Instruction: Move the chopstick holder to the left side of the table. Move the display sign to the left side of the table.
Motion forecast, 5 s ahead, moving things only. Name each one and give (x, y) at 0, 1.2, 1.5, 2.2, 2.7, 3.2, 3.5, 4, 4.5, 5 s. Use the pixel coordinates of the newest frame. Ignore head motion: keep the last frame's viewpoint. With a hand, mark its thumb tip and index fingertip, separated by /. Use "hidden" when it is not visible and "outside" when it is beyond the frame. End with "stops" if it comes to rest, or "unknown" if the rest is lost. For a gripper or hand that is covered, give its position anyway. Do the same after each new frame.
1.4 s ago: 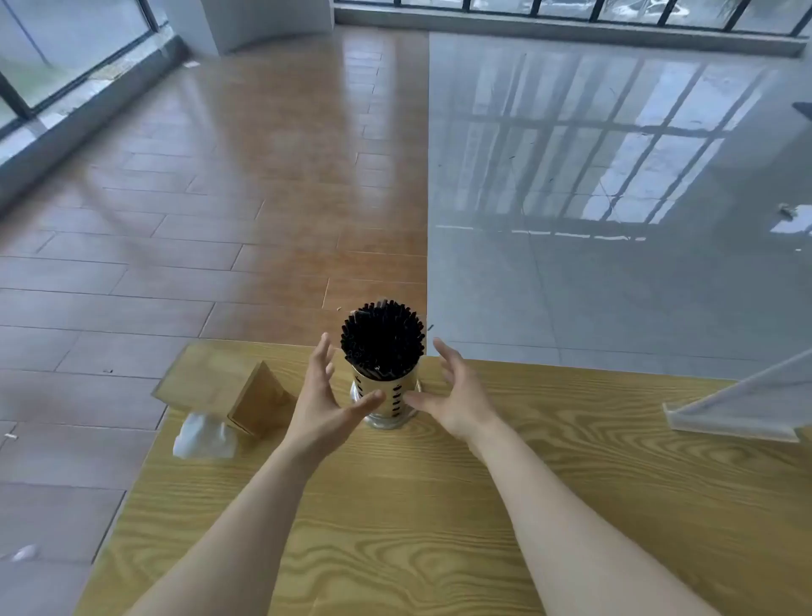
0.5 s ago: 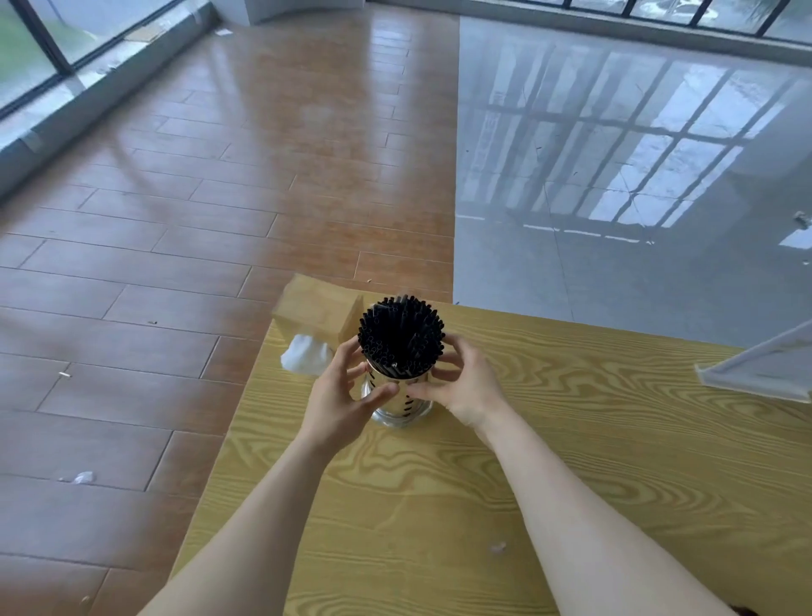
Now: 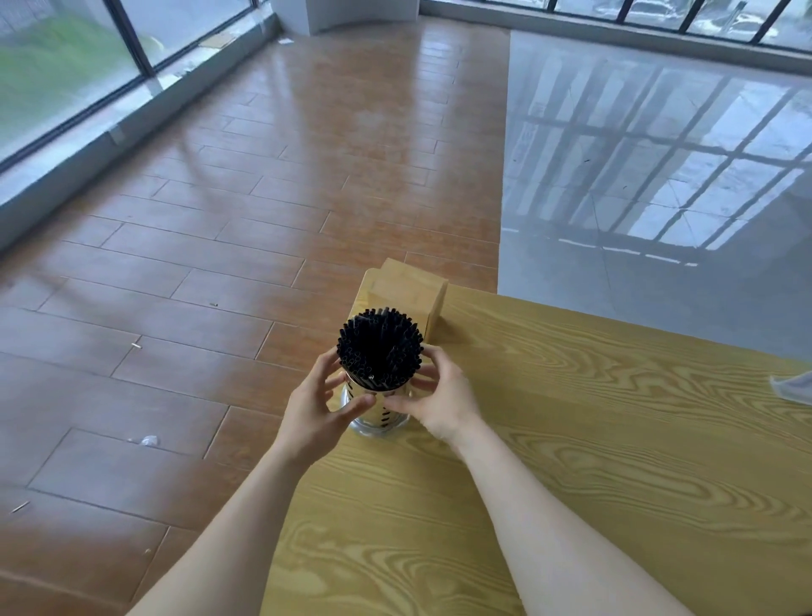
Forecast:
metal holder with black chopsticks: (379, 375) (355, 360) stops
white acrylic display sign: (796, 387) (796, 387) (796, 387) (796, 387) outside (807, 338) (677, 332) (436, 391) (317, 434) (297, 437)
left hand: (378, 399)/(351, 347) (414, 456)/(376, 417) (550, 475)/(506, 396) outside outside outside (802, 369)/(739, 310) (458, 495)/(402, 435) (247, 594)/(205, 541) (237, 614)/(205, 574)
right hand: (382, 405)/(410, 344) (430, 413)/(461, 374) (563, 447)/(592, 403) outside outside outside outside (565, 399)/(560, 385) (384, 445)/(384, 427) (351, 448)/(344, 408)

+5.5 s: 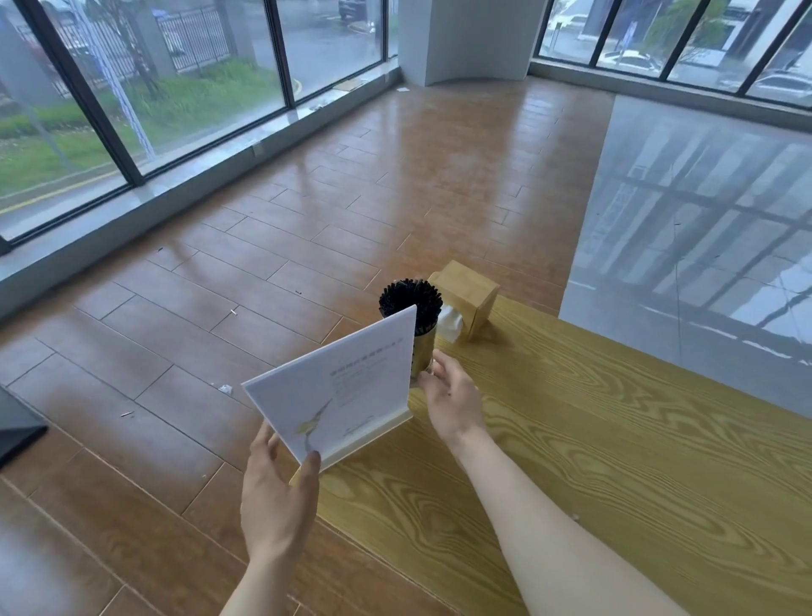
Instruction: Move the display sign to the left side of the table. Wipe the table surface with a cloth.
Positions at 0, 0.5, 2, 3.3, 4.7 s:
white acrylic display sign: (343, 391) (346, 369) stops
black folded cloth: hidden outside outside (576, 476) (544, 495)
left hand: (314, 451)/(267, 420) (432, 509)/(392, 467) (561, 586)/(515, 508) (508, 523)/(445, 452) (489, 505)/(440, 451)
right hand: (421, 369)/(435, 347) (562, 488)/(567, 476) outside (548, 469)/(554, 442) (500, 504)/(520, 466)

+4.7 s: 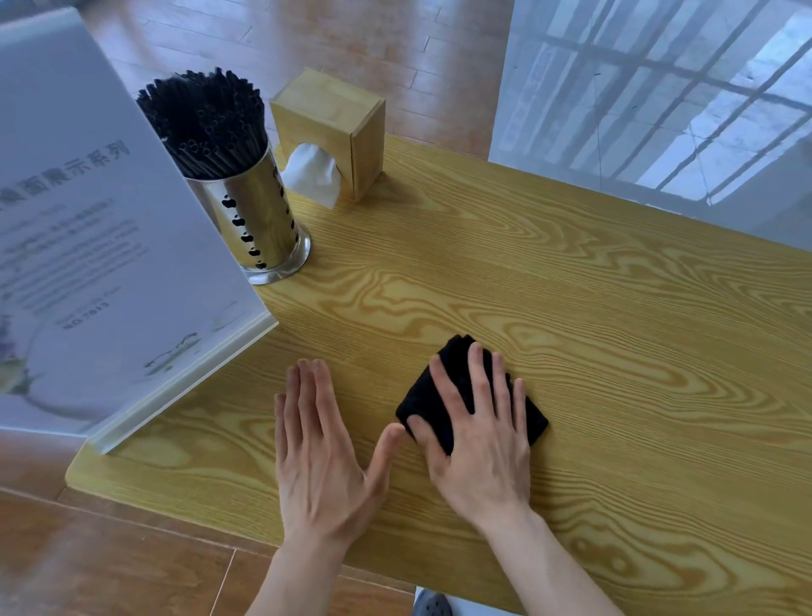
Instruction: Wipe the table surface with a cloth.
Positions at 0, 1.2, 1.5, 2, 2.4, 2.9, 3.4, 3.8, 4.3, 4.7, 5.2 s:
black folded cloth: (469, 400) (357, 381) (369, 410) (430, 469) (500, 502) (645, 541) (787, 567) (809, 567) (792, 504) stops
left hand: (396, 424)/(318, 363) (328, 423)/(265, 374) (333, 427)/(270, 373) (347, 431)/(286, 375) (439, 463)/(384, 388) (571, 500)/(520, 412) (622, 515)/(576, 421) (618, 525)/(570, 430) (616, 537)/(559, 448) (621, 541)/(548, 460) (572, 428)/(480, 325)
right hand: (416, 417)/(441, 358) (308, 415)/(305, 365) (321, 459)/(310, 398) (380, 513)/(373, 452) (451, 543)/(447, 478) (605, 566)/(603, 501) (749, 579)/(755, 518) (770, 569)/(787, 507) (693, 528)/(698, 476) (739, 530)/(692, 476) (616, 436)/(605, 379)

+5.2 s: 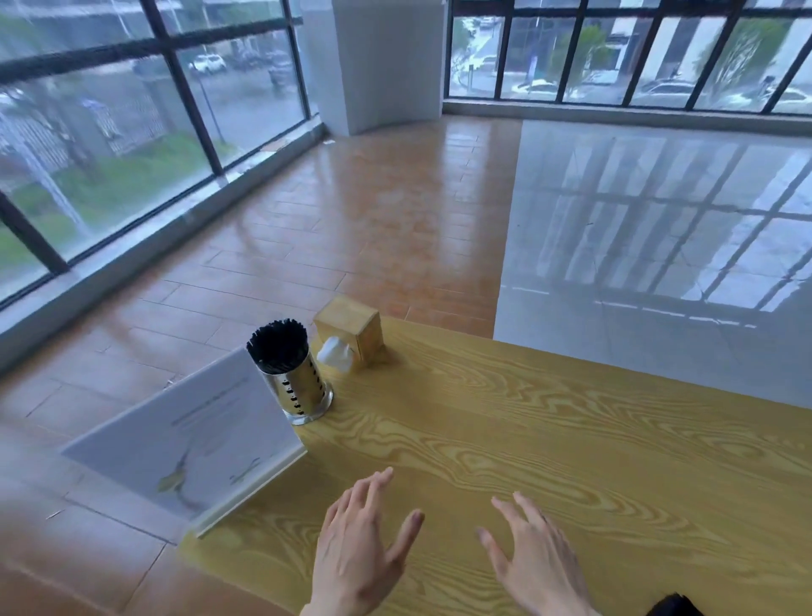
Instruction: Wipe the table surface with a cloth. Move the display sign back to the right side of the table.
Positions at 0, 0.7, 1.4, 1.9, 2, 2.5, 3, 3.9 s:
white acrylic display sign: (197, 445) (197, 445) (348, 415) (596, 413) (640, 417) (790, 408) outside (794, 411)
left hand: (416, 507)/(390, 455) (147, 504)/(119, 517) (270, 420)/(270, 422) (539, 384)/(529, 384) (587, 386)/(579, 387) (734, 378)/(724, 374) (771, 375)/(755, 368) (531, 395)/(528, 388)
right hand: (478, 525)/(492, 491) (259, 429)/(274, 399) (392, 395)/(390, 395) (680, 423)/(679, 425) (736, 428)/(734, 431) outside outside (619, 431)/(615, 426)

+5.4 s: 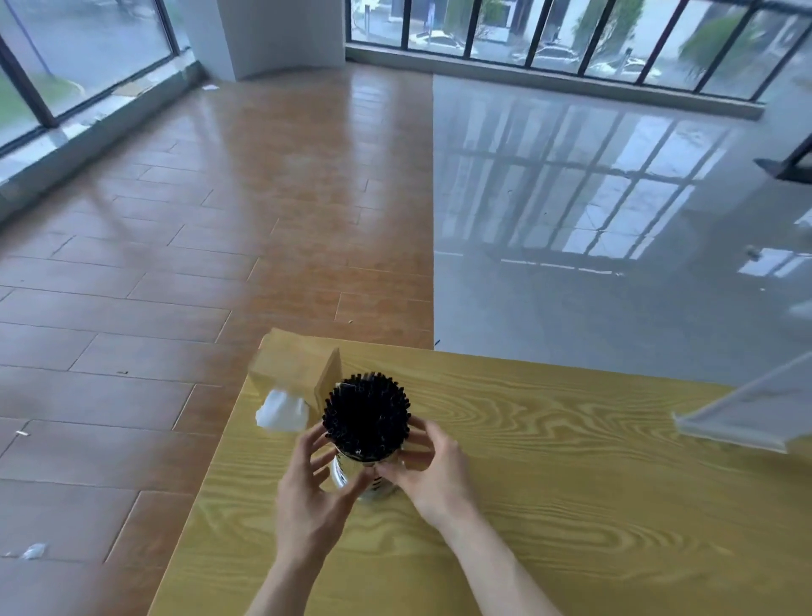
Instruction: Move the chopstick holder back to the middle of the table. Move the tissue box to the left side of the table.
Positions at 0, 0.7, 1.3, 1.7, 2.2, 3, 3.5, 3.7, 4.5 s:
metal holder with black chopsticks: (368, 438) (449, 355) stops
left hand: (378, 475)/(335, 424) (465, 370)/(429, 333) (447, 381)/(400, 339) (366, 383)/(359, 366) (247, 362)/(246, 338) (255, 352)/(260, 341) (258, 353)/(264, 337) (260, 352)/(264, 337) (257, 353)/(257, 343)
right hand: (373, 469)/(397, 419) (461, 364)/(480, 335) (471, 377)/(489, 353) (428, 417)/(433, 411) (313, 395)/(340, 361) (314, 367)/(336, 349) (324, 348)/(335, 340) (325, 355)/(338, 343) (330, 359)/(344, 349)

